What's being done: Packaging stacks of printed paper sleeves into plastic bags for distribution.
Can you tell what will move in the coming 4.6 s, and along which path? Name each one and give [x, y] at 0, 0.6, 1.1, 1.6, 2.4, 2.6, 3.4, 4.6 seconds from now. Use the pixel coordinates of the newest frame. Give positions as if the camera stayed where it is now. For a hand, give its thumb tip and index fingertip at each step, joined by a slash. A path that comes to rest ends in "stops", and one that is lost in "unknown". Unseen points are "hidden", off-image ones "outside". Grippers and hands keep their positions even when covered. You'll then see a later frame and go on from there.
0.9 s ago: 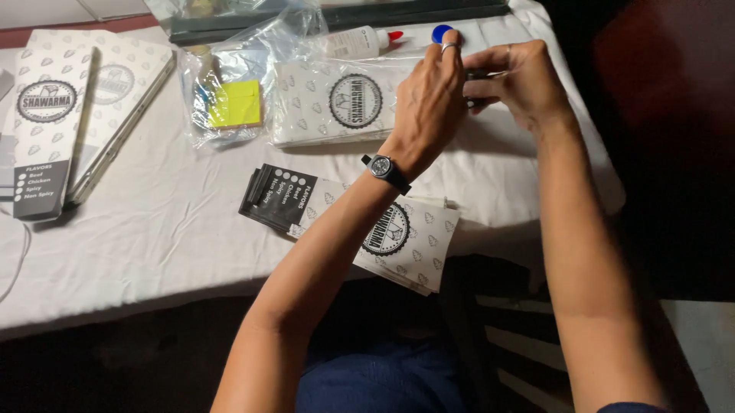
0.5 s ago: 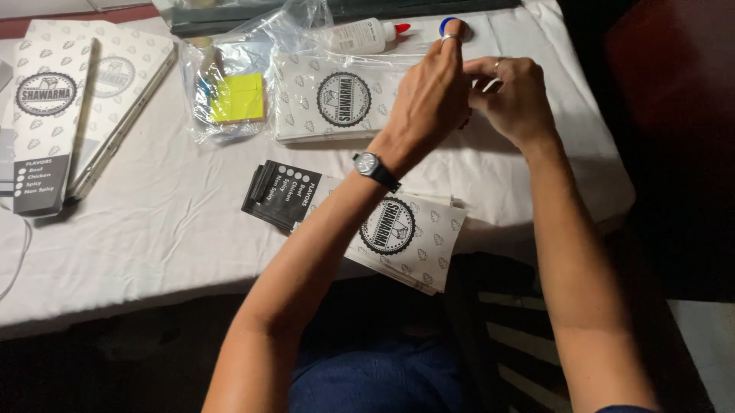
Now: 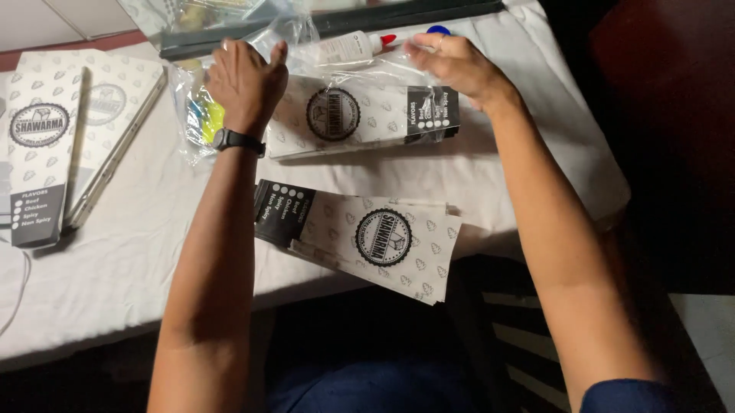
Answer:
clear plastic bag of stacked shawarma sleeves: [361, 112] [374, 120] [384, 114] [376, 103] [369, 100] [366, 100] [376, 105] [361, 101]
left hand: [279, 46]/[246, 55] [287, 78]/[259, 61] [306, 46]/[305, 55] [315, 93]/[299, 51] [324, 100]/[289, 63] [311, 97]/[275, 61] [313, 81]/[290, 64] [314, 69]/[291, 57]
right hand: [417, 46]/[420, 39] [460, 92]/[468, 80] [426, 164]/[496, 77] [455, 124]/[483, 69] [493, 121]/[485, 88] [534, 84]/[506, 58] [518, 76]/[466, 65] [465, 133]/[472, 121]

